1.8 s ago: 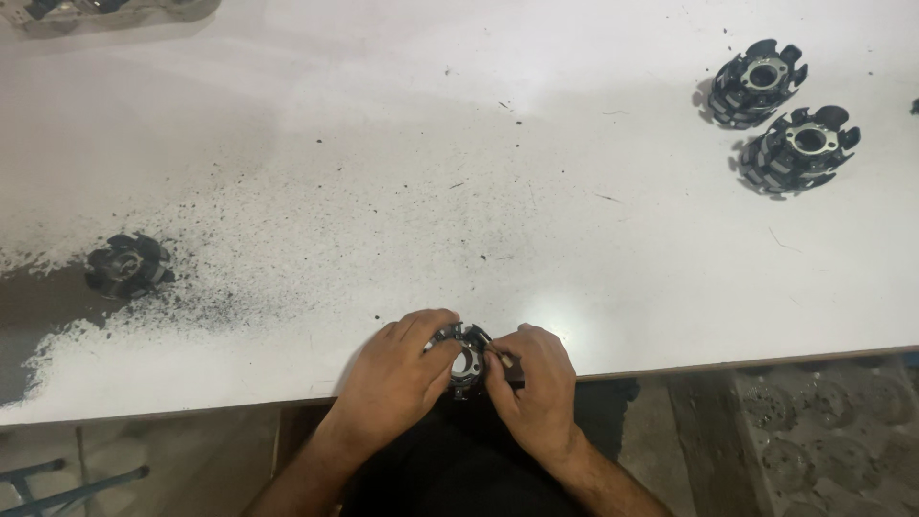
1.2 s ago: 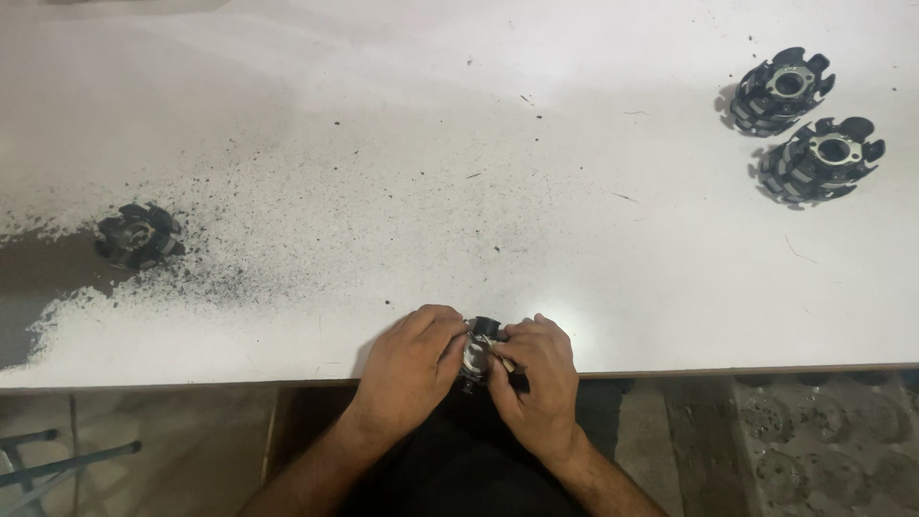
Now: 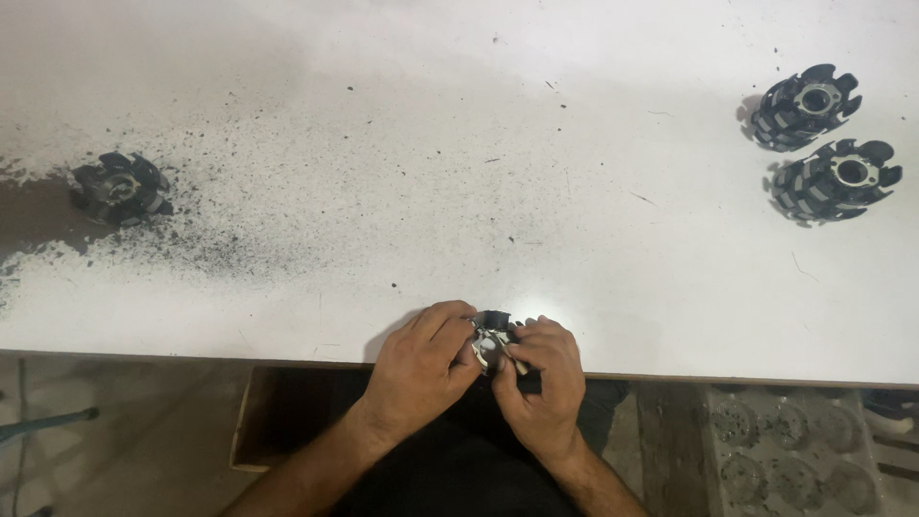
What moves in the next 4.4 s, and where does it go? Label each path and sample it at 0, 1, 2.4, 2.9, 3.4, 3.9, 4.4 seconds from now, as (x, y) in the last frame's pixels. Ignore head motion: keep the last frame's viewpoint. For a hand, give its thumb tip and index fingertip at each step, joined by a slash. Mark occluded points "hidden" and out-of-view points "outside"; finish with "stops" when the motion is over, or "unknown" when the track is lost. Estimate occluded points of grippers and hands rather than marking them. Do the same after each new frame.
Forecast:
black stator core with metal centre: (488, 345) (585, 296) (642, 280) stops
black stator core with metal centre: (121, 188) (121, 188) (459, 301) (464, 311) stops
small blade tool with pale handle: (511, 356) (609, 299) (525, 318) (502, 322) stops
left hand: (472, 343)/(471, 327) (239, 225)/(175, 191) (474, 309)/(470, 275) (469, 314)/(465, 284) (460, 309)/(459, 296) (468, 312)/(460, 304) (464, 312)/(458, 296)
right hand: (500, 357)/(511, 348) (600, 305)/(615, 296) (520, 323)/(531, 310) (493, 324)/(503, 312) stops

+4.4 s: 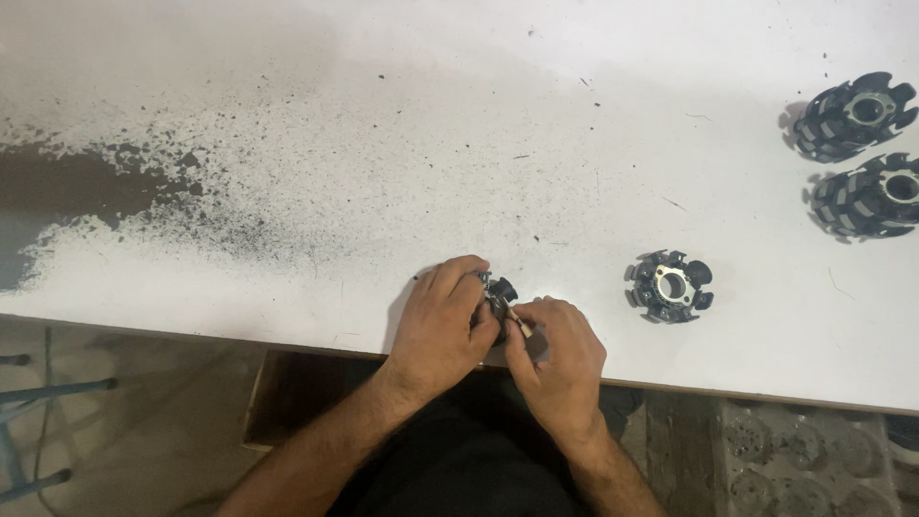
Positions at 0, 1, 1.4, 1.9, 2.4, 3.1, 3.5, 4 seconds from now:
left hand: (486, 307)/(481, 292) (480, 314)/(476, 298) (483, 323)/(480, 310) (484, 313)/(475, 306) (482, 312)/(477, 304) (485, 313)/(481, 303) (486, 312)/(481, 304) (477, 297)/(461, 284)

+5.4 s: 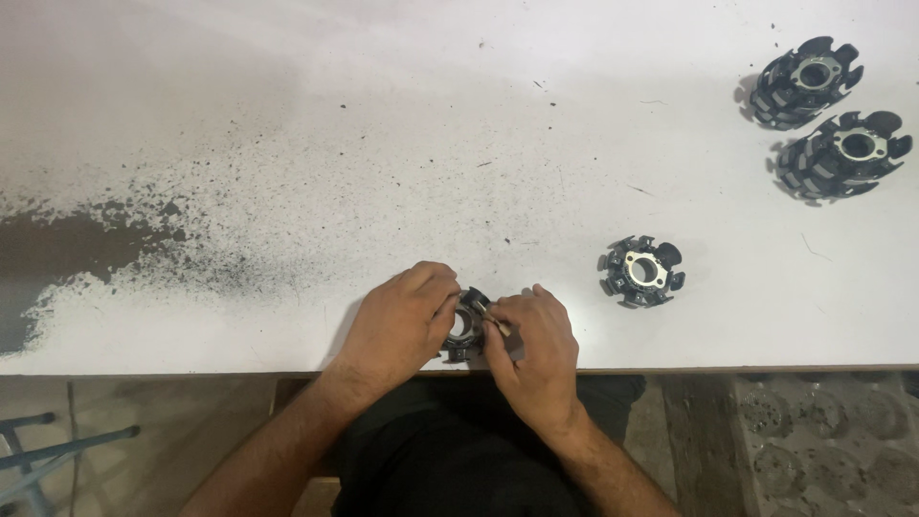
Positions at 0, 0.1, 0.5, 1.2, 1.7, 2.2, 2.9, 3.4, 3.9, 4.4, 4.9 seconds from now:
small blade tool with pale handle: (497, 320) (495, 328) (490, 326) (497, 331) (498, 327) (495, 337) (491, 332) (491, 332) (490, 330) (527, 324) (560, 298)
left hand: (453, 306)/(453, 293) (449, 306)/(450, 296) (451, 312)/(447, 299) (453, 319)/(451, 308) (450, 330)/(452, 312) (454, 306)/(451, 295) (449, 322)/(446, 303) (446, 324)/(444, 313) (449, 325)/(445, 316) (415, 365)/(410, 361) (312, 422)/(304, 410)
right hand: (487, 325)/(494, 313) (485, 329)/(493, 317) (482, 327)/(488, 314) (489, 330)/(496, 320) (486, 326)/(496, 316) (485, 336)/(492, 324) (480, 331)/(486, 318) (482, 334)/(487, 322) (483, 334)/(486, 319) (523, 329)/(531, 319) (541, 326)/(561, 301)

